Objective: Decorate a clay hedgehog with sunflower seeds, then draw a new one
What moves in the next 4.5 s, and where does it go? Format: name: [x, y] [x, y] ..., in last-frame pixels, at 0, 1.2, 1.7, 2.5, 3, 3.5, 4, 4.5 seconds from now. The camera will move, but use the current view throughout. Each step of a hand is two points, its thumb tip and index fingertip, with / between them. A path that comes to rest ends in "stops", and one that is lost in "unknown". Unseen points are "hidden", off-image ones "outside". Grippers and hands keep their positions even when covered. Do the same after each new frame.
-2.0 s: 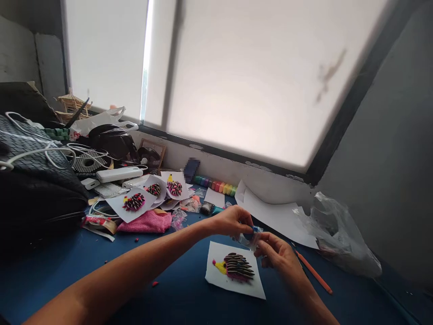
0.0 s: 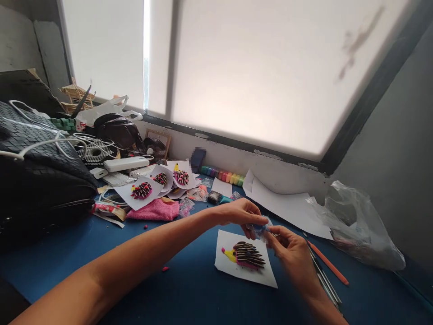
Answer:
small clear bag of blue clay: [261, 229] [236, 200] [230, 212] stops
left hand: [273, 226]/[262, 228] [240, 207]/[241, 208] [277, 217]/[277, 234] [270, 209]/[263, 212] [277, 217]/[276, 226] [274, 219]/[268, 218] [268, 224]/[264, 221] [255, 232]/[248, 228]
right hand: [259, 229]/[259, 232] [273, 219]/[271, 218] [265, 225]/[268, 230] [270, 223]/[271, 230] [280, 218]/[279, 224] [277, 220]/[277, 223] [275, 224]/[273, 231] [271, 228]/[270, 231]

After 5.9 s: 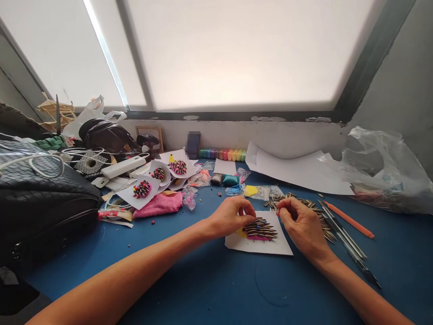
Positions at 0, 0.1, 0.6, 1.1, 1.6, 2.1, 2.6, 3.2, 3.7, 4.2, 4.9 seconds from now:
small clear bag of blue clay: [234, 190] [234, 190] [234, 190] [234, 190] [234, 190] [234, 190] [236, 192] [251, 184] [264, 190] [260, 173] [256, 178]
left hand: [255, 219]/[256, 220] [254, 219]/[255, 220] [255, 218]/[256, 220] [256, 219]/[256, 222] [254, 216]/[255, 220] [256, 218]/[255, 222] [235, 198]/[240, 194] [244, 184]/[248, 187] [256, 187]/[260, 190] [259, 170]/[254, 162] [259, 165]/[257, 169]
right hand: [281, 208]/[277, 211] [281, 208]/[277, 211] [280, 208]/[277, 211] [280, 209]/[277, 212] [280, 209]/[276, 212] [279, 209]/[276, 212] [281, 207]/[276, 209] [276, 202]/[277, 216] [268, 190]/[265, 195] [259, 174]/[259, 171] [264, 173]/[262, 170]

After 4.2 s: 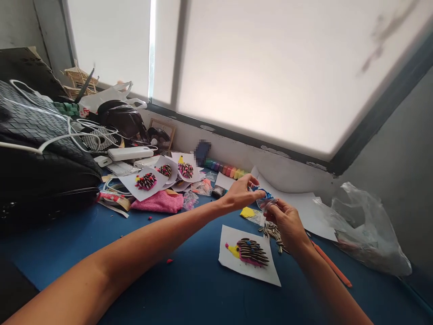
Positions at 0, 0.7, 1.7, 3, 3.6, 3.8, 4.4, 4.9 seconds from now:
small clear bag of blue clay: [265, 200] [262, 203] [262, 204] [263, 208] [261, 206] [260, 207] stops
left hand: [265, 197]/[260, 188] [269, 193]/[264, 195] [272, 198]/[262, 199] [264, 206]/[265, 201] [270, 202]/[261, 199] [267, 201]/[260, 197] [269, 204]/[258, 199] [272, 202]/[257, 200]
right hand: [262, 199]/[260, 196] [267, 200]/[264, 196] [263, 203]/[262, 198] [262, 201]/[263, 201] [262, 202]/[261, 202] stops

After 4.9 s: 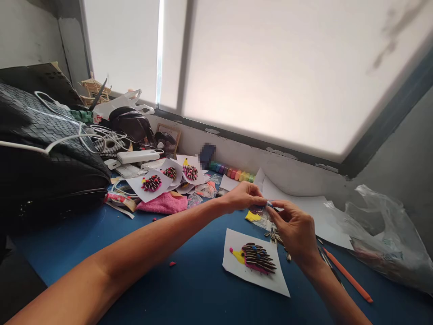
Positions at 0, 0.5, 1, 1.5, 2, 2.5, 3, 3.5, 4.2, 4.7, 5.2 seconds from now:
small clear bag of blue clay: [263, 210] [264, 211] [265, 207] [264, 208] [263, 209] [263, 210] [264, 212] [262, 214] [258, 215] [261, 207] [244, 198]
left hand: [278, 205]/[262, 202] [262, 209]/[264, 201] [274, 199]/[264, 200] [270, 200]/[265, 199] [271, 203]/[264, 201] [265, 205]/[266, 206] [268, 205]/[266, 208] [271, 209]/[268, 216] [275, 209]/[270, 212] [264, 202]/[265, 201] [237, 203]/[244, 201]

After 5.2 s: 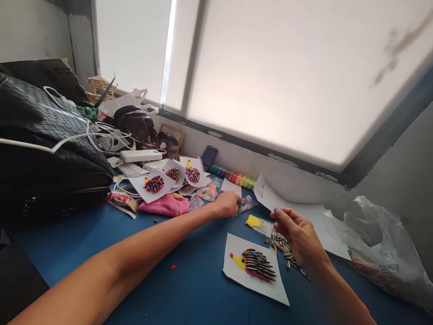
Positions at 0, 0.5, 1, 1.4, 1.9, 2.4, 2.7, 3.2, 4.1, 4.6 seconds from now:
small pinch of blue clay: [275, 210] [283, 241] [287, 243] [291, 243] [290, 244] [291, 246] [292, 249] [289, 241] [298, 244] [304, 246]
left hand: [238, 208]/[245, 207] [283, 237]/[285, 237] [292, 250]/[289, 248] [293, 244]/[295, 250] [291, 243]/[297, 249] [286, 246]/[300, 255] [298, 255]/[297, 259] [293, 242]/[293, 243] [280, 232]/[283, 235] [308, 241]/[294, 243]
right hand: [274, 209]/[275, 212] [284, 239]/[281, 241] [288, 246]/[281, 243] [288, 245]/[287, 252] [290, 247]/[285, 246] [290, 247]/[286, 252] [284, 249]/[282, 253] [295, 243]/[285, 250] [303, 238]/[296, 253] [305, 241]/[309, 260]

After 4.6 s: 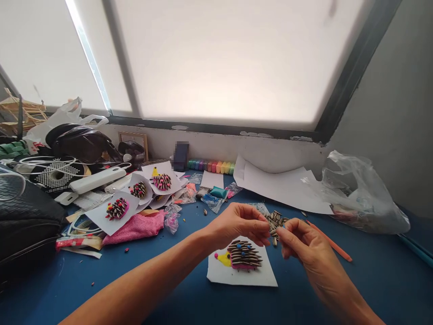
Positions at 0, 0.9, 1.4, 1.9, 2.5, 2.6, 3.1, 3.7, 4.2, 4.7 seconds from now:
small pinch of blue clay: [278, 228] [272, 234] [261, 239] [253, 257] [253, 243] [252, 241] [250, 258] [267, 249] [281, 240] [254, 250]
left hand: [277, 226]/[269, 227] [260, 229]/[256, 234] [245, 228]/[250, 245] [259, 246]/[255, 280] [253, 249]/[257, 246] [254, 247]/[255, 240] [260, 251]/[253, 267] [252, 242]/[248, 243] [254, 244]/[251, 257] [248, 236]/[257, 242]
right hand: [275, 225]/[286, 239] [272, 230]/[269, 235] [258, 243]/[259, 248] [251, 262]/[258, 272] [254, 256]/[248, 253] [253, 257]/[247, 252] [248, 258]/[263, 268] [254, 250]/[273, 278] [276, 239]/[285, 254] [258, 251]/[262, 271]

